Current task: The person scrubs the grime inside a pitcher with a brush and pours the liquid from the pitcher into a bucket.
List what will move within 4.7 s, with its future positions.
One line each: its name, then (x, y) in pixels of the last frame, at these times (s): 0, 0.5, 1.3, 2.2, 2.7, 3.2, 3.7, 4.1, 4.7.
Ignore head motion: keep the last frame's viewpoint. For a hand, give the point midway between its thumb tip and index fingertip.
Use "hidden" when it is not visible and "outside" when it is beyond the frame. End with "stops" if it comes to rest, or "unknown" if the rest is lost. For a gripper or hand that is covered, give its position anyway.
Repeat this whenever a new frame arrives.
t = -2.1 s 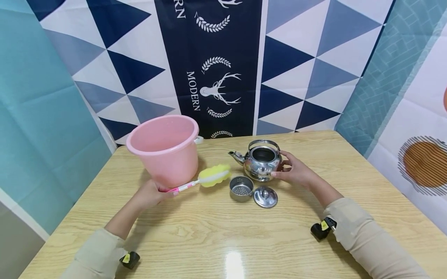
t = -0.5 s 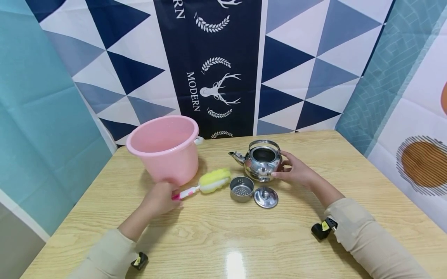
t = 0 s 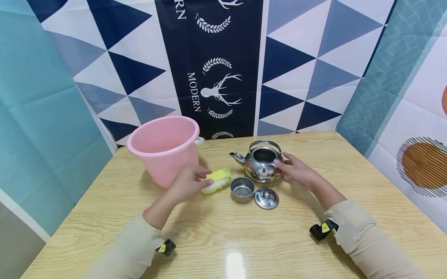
stainless steel teapot: (263, 164) (263, 164) (264, 163) (264, 160) (263, 158) (257, 155) (249, 146) (240, 135) (218, 129)
left hand: (219, 177) (238, 157) (252, 152) (252, 148) (253, 148) (243, 144) (233, 134) (228, 125) (204, 119)
right hand: (287, 156) (293, 153) (289, 155) (288, 151) (286, 148) (281, 144) (274, 134) (267, 121) (244, 116)

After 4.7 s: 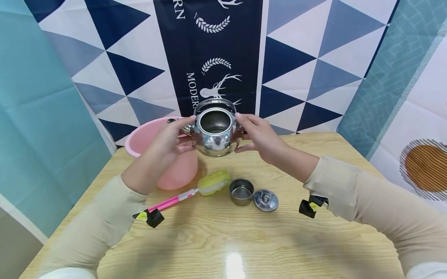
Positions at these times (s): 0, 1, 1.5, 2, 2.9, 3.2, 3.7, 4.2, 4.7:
stainless steel teapot: (215, 130) (188, 111) (185, 103) (183, 100) (179, 99) (178, 99) (177, 98) stops
left hand: (201, 120) (173, 104) (170, 101) (166, 99) (159, 101) stops
right hand: (242, 116) (212, 98) (208, 93) (204, 93) (196, 100) (194, 102) (192, 103) stops

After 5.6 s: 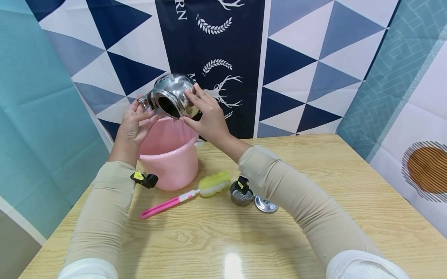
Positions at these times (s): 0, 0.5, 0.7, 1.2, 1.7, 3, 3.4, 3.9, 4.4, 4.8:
stainless steel teapot: (175, 96) (173, 95) (172, 94) (171, 94) (170, 94) (164, 91) (160, 91) (158, 92) (158, 94) (162, 97)
left hand: (156, 102) (155, 102) (155, 102) (154, 101) (153, 102) (153, 102) (153, 103) (153, 106) (159, 106) (161, 112)

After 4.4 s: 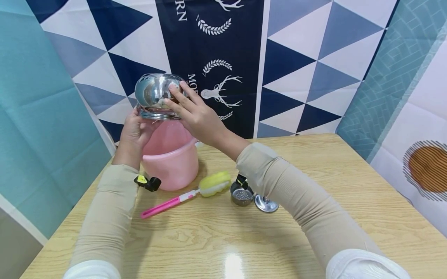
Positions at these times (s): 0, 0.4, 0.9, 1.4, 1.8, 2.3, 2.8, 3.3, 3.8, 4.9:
stainless steel teapot: (159, 95) (163, 97) (168, 98) (178, 98) (187, 100) (201, 108) (216, 116) (234, 128) (247, 137) hidden
left hand: (160, 106) (161, 112) (163, 114) (164, 112) (171, 110) (183, 112) (198, 119) (214, 132) (229, 141) unknown
right hand: (180, 106) (182, 108) (188, 111) (197, 108) (205, 105) (222, 108) (239, 109) (258, 117) (271, 126) unknown

